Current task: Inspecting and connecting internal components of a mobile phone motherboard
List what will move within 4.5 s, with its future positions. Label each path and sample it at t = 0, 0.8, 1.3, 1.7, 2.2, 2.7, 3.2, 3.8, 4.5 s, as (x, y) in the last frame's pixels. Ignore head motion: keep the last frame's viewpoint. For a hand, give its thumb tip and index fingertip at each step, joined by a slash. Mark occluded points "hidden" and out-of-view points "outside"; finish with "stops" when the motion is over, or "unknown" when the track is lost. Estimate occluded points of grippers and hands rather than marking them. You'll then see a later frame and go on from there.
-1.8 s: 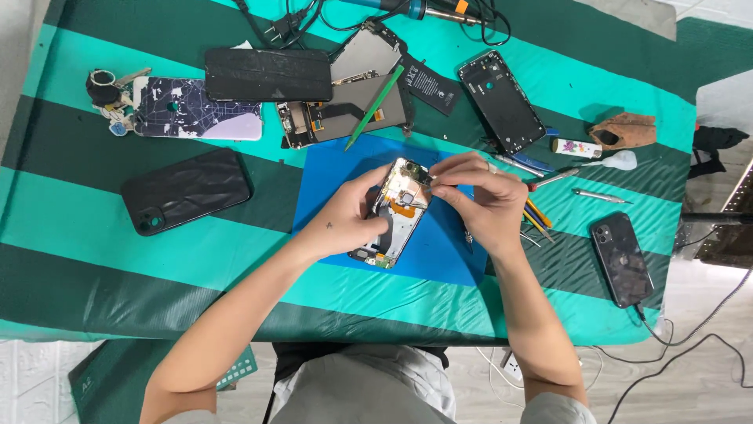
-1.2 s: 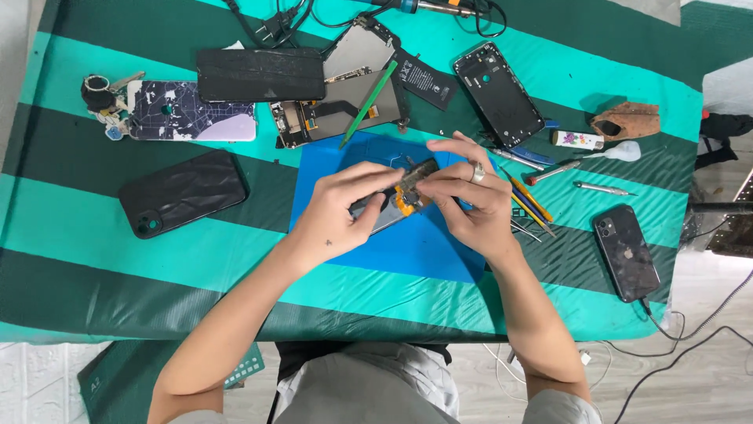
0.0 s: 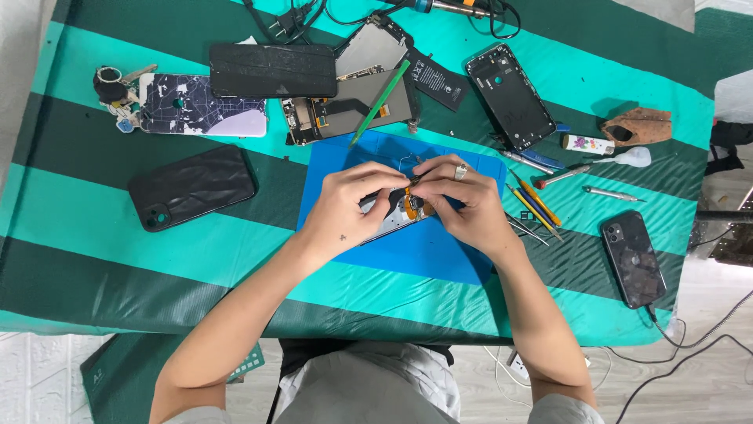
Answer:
left hand: (382, 186)/(412, 183) (385, 186)/(409, 184) (388, 185)/(410, 182) (388, 185)/(410, 183) (388, 187)/(410, 184) (389, 188)/(411, 185) (389, 186)/(413, 184) (390, 187)/(414, 183) (406, 196)/(410, 185)
right hand: (418, 187)/(415, 193) (421, 188)/(416, 193) (420, 192)/(416, 199) (418, 191)/(414, 199) (420, 190)/(414, 197) (422, 191)/(417, 200) (417, 193)/(415, 191) (418, 194)/(418, 166) (411, 194)/(419, 162)

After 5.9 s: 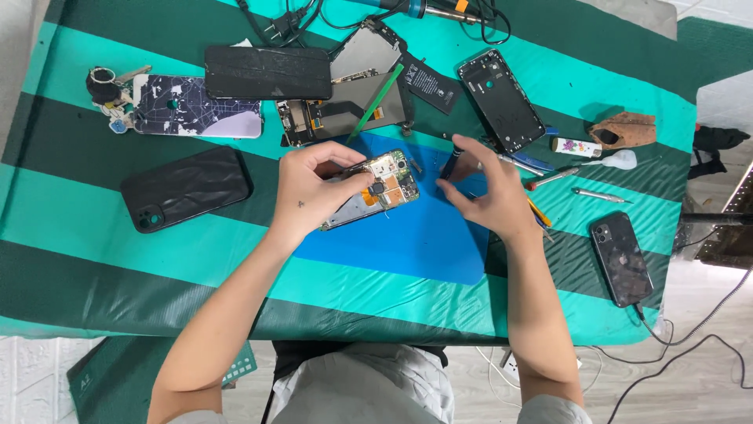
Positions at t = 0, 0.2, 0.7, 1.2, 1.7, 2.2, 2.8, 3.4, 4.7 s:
opened phone with exposed motherboard: (369, 191) (373, 194) (390, 208) (392, 209) stops
black precision screwdriver: (451, 163) (475, 144) (472, 136) (471, 134) (471, 134) (471, 134) (471, 135) (471, 135) (457, 156)
left hand: (370, 178)/(365, 158) (381, 182)/(372, 165) (395, 197)/(399, 188) (396, 198)/(400, 189) (397, 197)/(401, 189) (398, 199)/(400, 188) (397, 199)/(401, 189) stops
right hand: (444, 181)/(452, 136) (463, 153)/(510, 107) (461, 141)/(513, 103) (457, 141)/(507, 103) (456, 142)/(505, 104) (460, 141)/(508, 104) (459, 147)/(502, 104) (460, 147)/(502, 107) (447, 164)/(464, 130)

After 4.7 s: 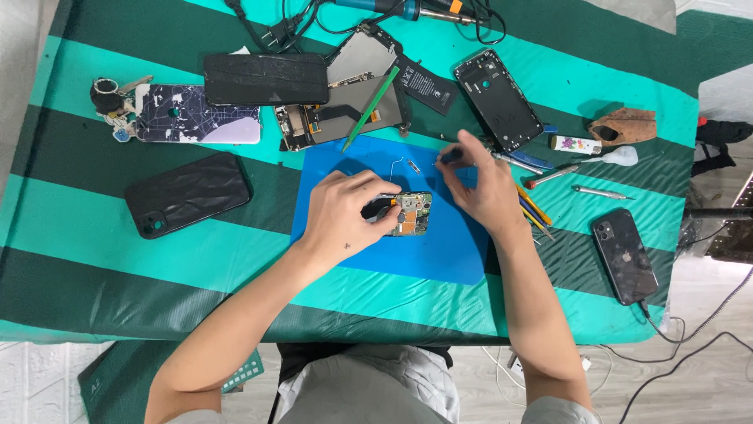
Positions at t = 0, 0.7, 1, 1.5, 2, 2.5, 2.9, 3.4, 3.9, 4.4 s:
black precision screwdriver: (452, 155) (471, 180) (472, 179) (469, 193) (472, 194) (467, 157) (473, 144) (470, 141) stops
right hand: (442, 164)/(458, 130) (448, 173)/(436, 173) (451, 171)/(433, 174) (448, 187)/(438, 195) (450, 193)/(447, 200) (439, 163)/(447, 141) (445, 153)/(480, 117) (446, 145)/(498, 98) (442, 148)/(490, 102) (441, 148)/(492, 102)

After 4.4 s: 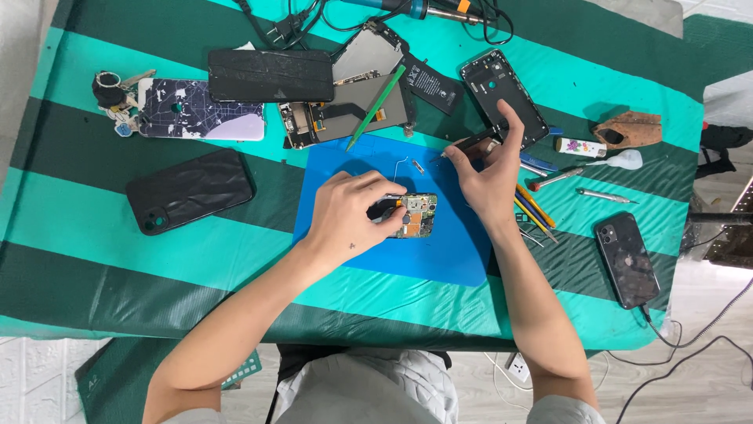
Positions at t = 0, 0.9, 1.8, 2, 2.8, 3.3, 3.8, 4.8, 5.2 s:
black precision screwdriver: (473, 141) (438, 188) (430, 191) (427, 192) (418, 194) (424, 192) (432, 191) (418, 196) (457, 168)
left hand: (402, 203)/(405, 196) (394, 198)/(395, 186) (398, 196)/(393, 187) (396, 197)/(393, 187) (397, 197)/(392, 186) (397, 197)/(394, 187) (397, 198)/(393, 187) (396, 198)/(396, 188) (413, 258)/(410, 181)
right hand: (448, 148)/(501, 103) (415, 191)/(471, 151) (412, 193)/(458, 157) (409, 193)/(452, 160) (410, 195)/(416, 169) (411, 196)/(431, 173) (422, 191)/(448, 163) (414, 196)/(415, 176) (451, 175)/(479, 140)

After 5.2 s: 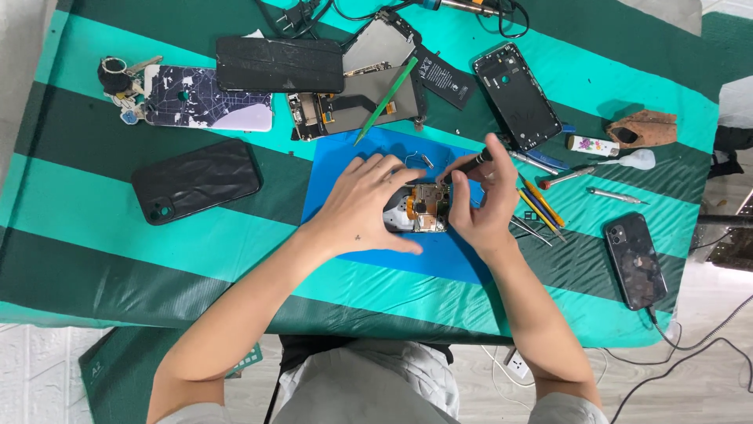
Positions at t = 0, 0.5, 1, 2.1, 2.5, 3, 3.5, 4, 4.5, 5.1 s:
black precision screwdriver: (469, 165) (451, 168) (446, 168) (440, 177) (438, 176) (436, 175) (435, 175) (437, 180) (436, 176) (490, 143)
left hand: (422, 256)/(420, 177) (407, 234)/(409, 189) (412, 231)/(409, 191) (411, 230)/(405, 186) (413, 231)/(406, 187) (412, 231)/(404, 188) (412, 231)/(405, 187) (412, 231)/(403, 186) (411, 231)/(404, 187) (411, 223)/(407, 179)
right hand: (462, 172)/(494, 137) (442, 172)/(467, 145) (437, 172)/(457, 148) (426, 182)/(443, 164) (424, 179)/(441, 163) (430, 175)/(435, 160) (422, 177)/(433, 161) (420, 179)/(429, 168) (422, 179)/(434, 164) (480, 141)/(513, 118)

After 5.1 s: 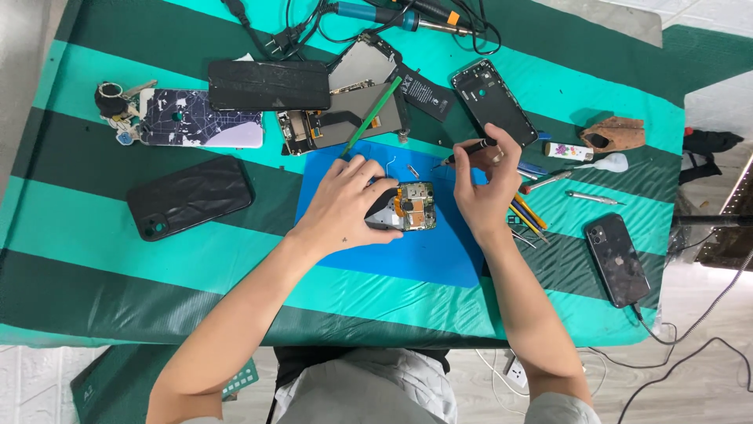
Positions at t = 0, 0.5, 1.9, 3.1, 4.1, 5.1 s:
black precision screwdriver: (469, 150) (467, 149) (458, 167) (453, 171) (448, 175) (461, 180)
left hand: (399, 229)/(394, 187) (400, 227)/(393, 184) (401, 197)/(409, 188) (397, 194)/(396, 171) (398, 194)/(380, 154) (385, 183)/(394, 177)
right hand: (460, 149)/(489, 126) (457, 149)/(483, 128) (448, 170)/(483, 142) (439, 177)/(479, 145) (436, 181)/(472, 150) (459, 177)/(459, 148)

